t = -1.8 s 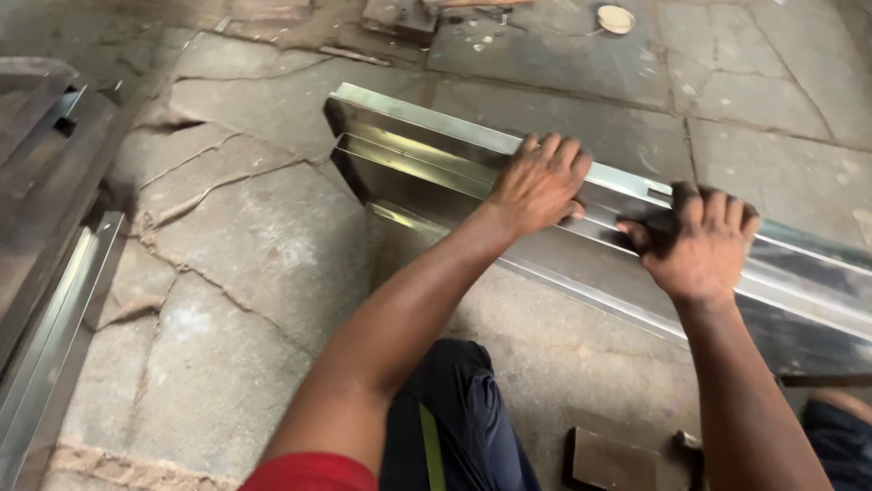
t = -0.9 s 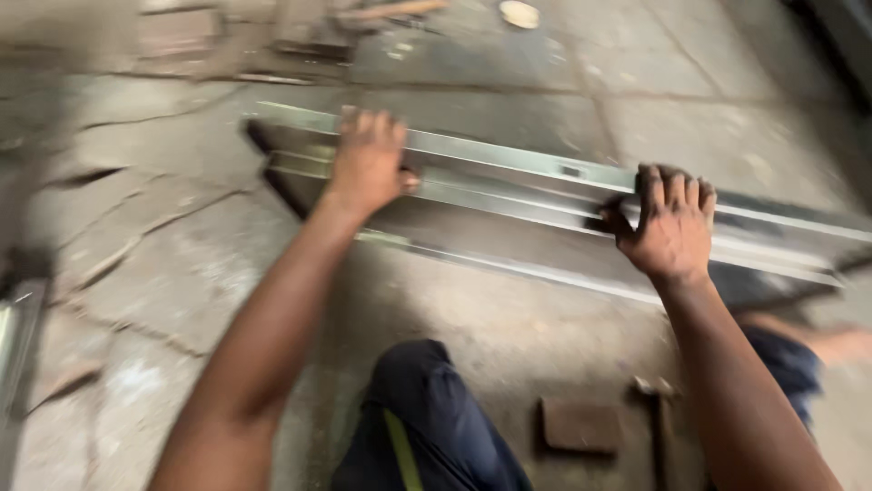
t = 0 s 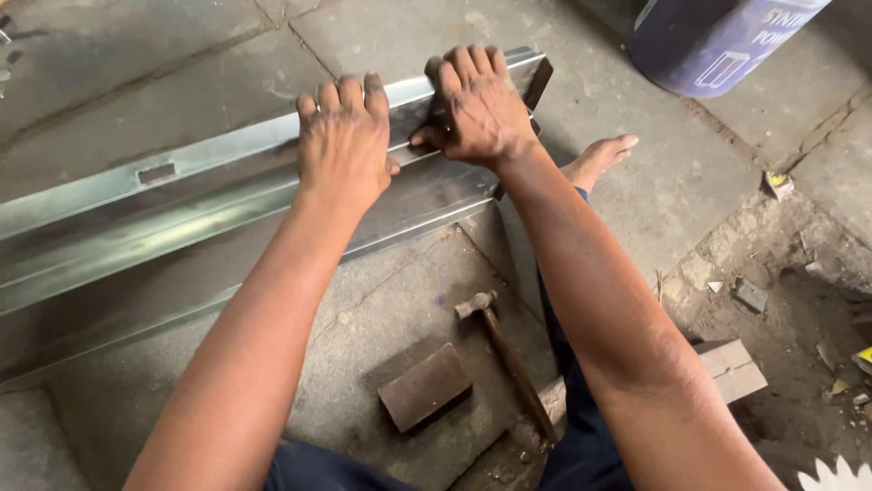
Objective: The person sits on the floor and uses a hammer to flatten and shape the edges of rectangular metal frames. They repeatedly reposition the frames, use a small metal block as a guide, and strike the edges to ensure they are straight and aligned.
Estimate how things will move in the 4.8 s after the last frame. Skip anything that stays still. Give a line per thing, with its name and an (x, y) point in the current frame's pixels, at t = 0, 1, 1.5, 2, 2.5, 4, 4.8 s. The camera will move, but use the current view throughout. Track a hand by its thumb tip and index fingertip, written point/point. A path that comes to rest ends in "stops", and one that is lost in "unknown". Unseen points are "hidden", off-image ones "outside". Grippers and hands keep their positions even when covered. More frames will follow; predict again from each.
folded steel panel with rectangular slot: (204, 239) (301, 191) (288, 201) (266, 198) (271, 195) (217, 234) (246, 242)
left hand: (395, 169)/(368, 76) (236, 215)/(173, 89) (193, 183)/(149, 107) (48, 244)/outside (58, 260)/outside (359, 175)/(286, 95) (469, 130)/(470, 105)
right hand: (413, 142)/(435, 71) (443, 147)/(451, 46) (443, 114)/(468, 64) (442, 134)/(450, 59) (448, 128)/(460, 45) (475, 268)/(484, 250) (504, 131)/(519, 128)

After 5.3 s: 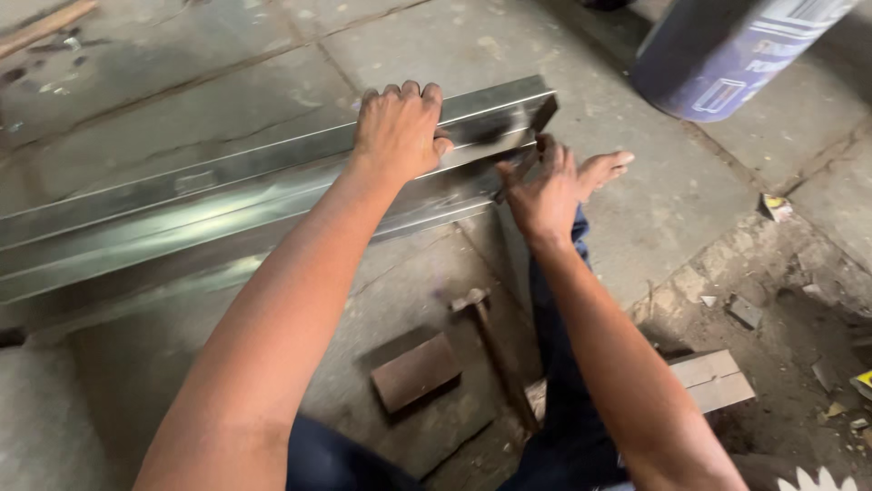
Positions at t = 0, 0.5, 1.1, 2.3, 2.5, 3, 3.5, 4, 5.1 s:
folded steel panel with rectangular slot: (232, 225) (231, 209) (219, 225) (272, 215) (271, 216) (268, 214) (241, 215) (227, 218) (259, 214)
left hand: (447, 145)/(420, 105) (292, 189)/(238, 138) (286, 194)/(228, 145) (34, 143)/(4, 179) (7, 158)/(3, 191) (84, 167)/(46, 177) (240, 200)/(183, 157) (232, 203)/(177, 152) (140, 218)/(59, 181)
right hand: (501, 165)/(538, 137) (369, 148)/(391, 77) (376, 146)/(412, 97) (362, 176)/(390, 118) (372, 172)/(394, 111) (377, 167)/(391, 105) (400, 165)/(410, 96) (388, 166)/(407, 108) (416, 160)/(446, 107)

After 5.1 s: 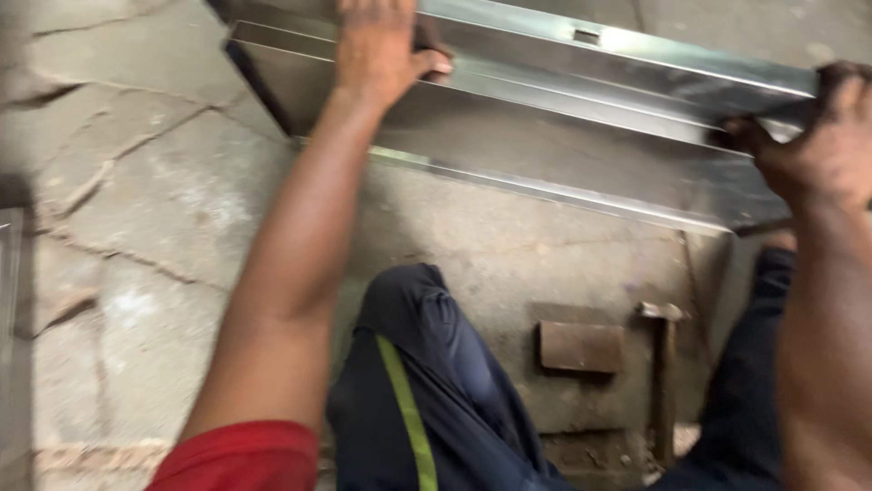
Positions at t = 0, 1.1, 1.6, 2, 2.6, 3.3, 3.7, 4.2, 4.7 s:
folded steel panel with rectangular slot: (545, 116) (554, 112) (531, 104) (537, 115) (556, 103) (548, 110) (586, 112) (584, 122) (579, 106)
left hand: (448, 68)/outside (461, 86)/outside (683, 112)/(671, 51) (682, 118)/(665, 52) (711, 114)/(713, 38) (690, 105)/(689, 42) (479, 38)/outside (443, 36)/outside (457, 23)/outside
right hand: (735, 134)/(827, 91) (776, 125)/outside (754, 125)/(868, 65) (797, 144)/outside (755, 122)/(851, 42) (744, 126)/(829, 83) (787, 125)/(851, 91) (780, 165)/(829, 139) (793, 145)/(871, 105)

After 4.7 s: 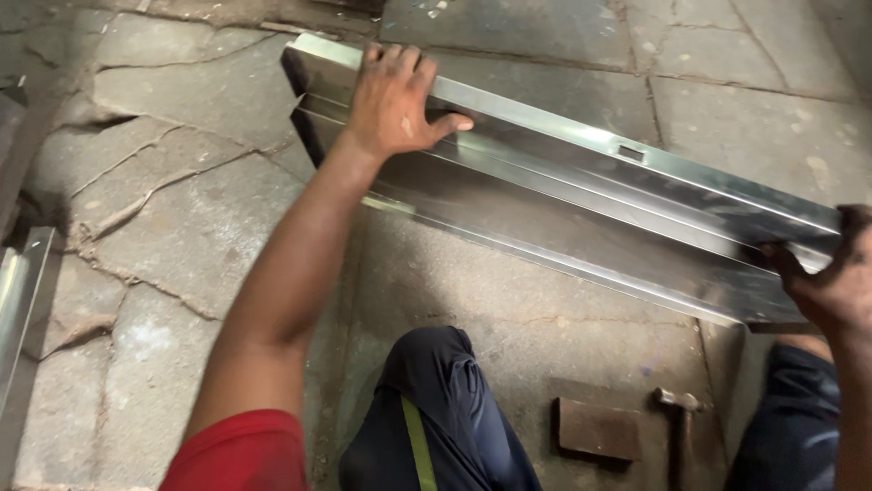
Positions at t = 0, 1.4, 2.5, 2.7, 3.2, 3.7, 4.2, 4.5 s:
folded steel panel with rectangular slot: (579, 205) (551, 180) (538, 200) (553, 201) (569, 216) (569, 206) (563, 196) (587, 201)
left hand: (475, 128)/(427, 76) (581, 150)/(597, 114) (496, 196)/(506, 114) (503, 194)/(518, 120) (529, 165)/(558, 103) (524, 167)/(556, 100) (553, 192)/(546, 108) (618, 203)/(621, 124)
right hand: (770, 254)/(835, 226) (694, 270)/(734, 235) (703, 235)/(761, 172) (713, 243)/(771, 182) (729, 256)/(796, 204) (729, 252)/(804, 194) (716, 234)/(783, 172) (741, 211)/(816, 165)

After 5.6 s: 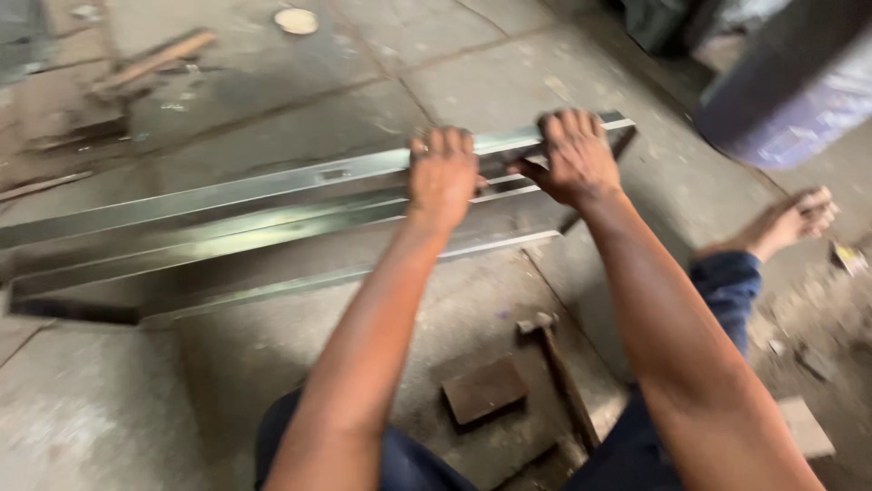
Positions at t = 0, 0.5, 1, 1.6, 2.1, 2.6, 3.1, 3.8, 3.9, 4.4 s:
folded steel panel with rectangular slot: (341, 221) (292, 233) (274, 226) (561, 124) (738, 226) (672, 186) (608, 205) stops
left hand: (483, 181)/(460, 135) (356, 201)/(319, 159) (320, 225)/(275, 196) (235, 255)/(203, 241) (316, 318)/(301, 303) (299, 335)/(283, 316) (7, 482)/outside outside outside (18, 434)/outside
right hand: (510, 171)/(542, 124) (376, 190)/(389, 142) (422, 203)/(435, 170) (612, 109)/(619, 91) (735, 199)/(788, 194) (543, 207)/(562, 192) (506, 331)/(508, 298) (512, 288)/(512, 268) (519, 283)/(518, 265) (426, 357)/(422, 327)

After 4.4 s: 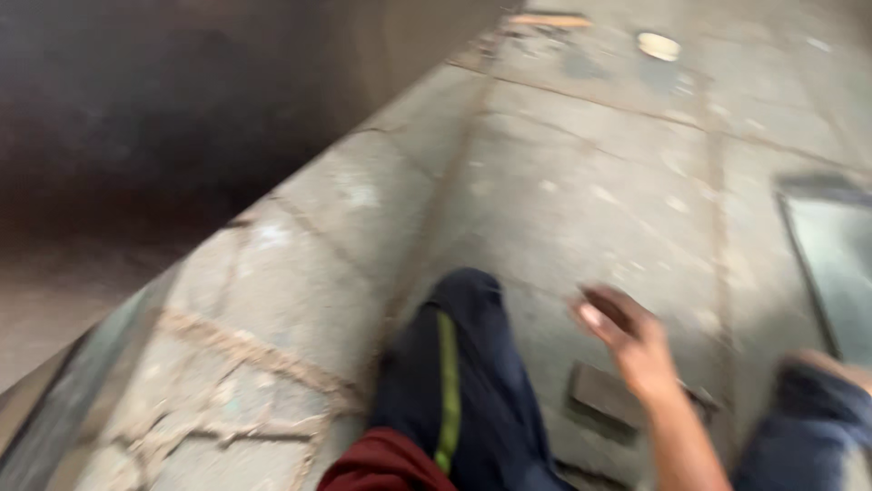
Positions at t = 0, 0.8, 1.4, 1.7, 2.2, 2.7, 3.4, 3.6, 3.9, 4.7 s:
wide steel tray panel with tarnished back: (163, 123) (579, 80) (503, 187) (515, 198) (484, 179) (496, 173) (512, 195) (523, 202) stops
ball-peen hammer with dark handle: (708, 409) (708, 409) (708, 409) (708, 409) (671, 402) (686, 403) (675, 334) (666, 325) (657, 318) (654, 276)
left hand: (412, 124)/(377, 104) (445, 86)/(501, 69) (416, 255)/(417, 269) (435, 244)/(428, 248) (560, 304)/(551, 289) (544, 300)/(537, 285) (573, 316)/(560, 296) (573, 316)/(560, 297) (575, 319)/(560, 300) (579, 255)/(579, 222)
right hand: (592, 311)/(593, 293) (668, 157)/(691, 126) (456, 254)/(465, 228) (621, 344)/(638, 337) (646, 418)/(666, 427) (657, 412)/(663, 404) (631, 380)/(652, 347) (627, 377)/(635, 326) (625, 376)/(631, 330) (628, 325)/(622, 300)

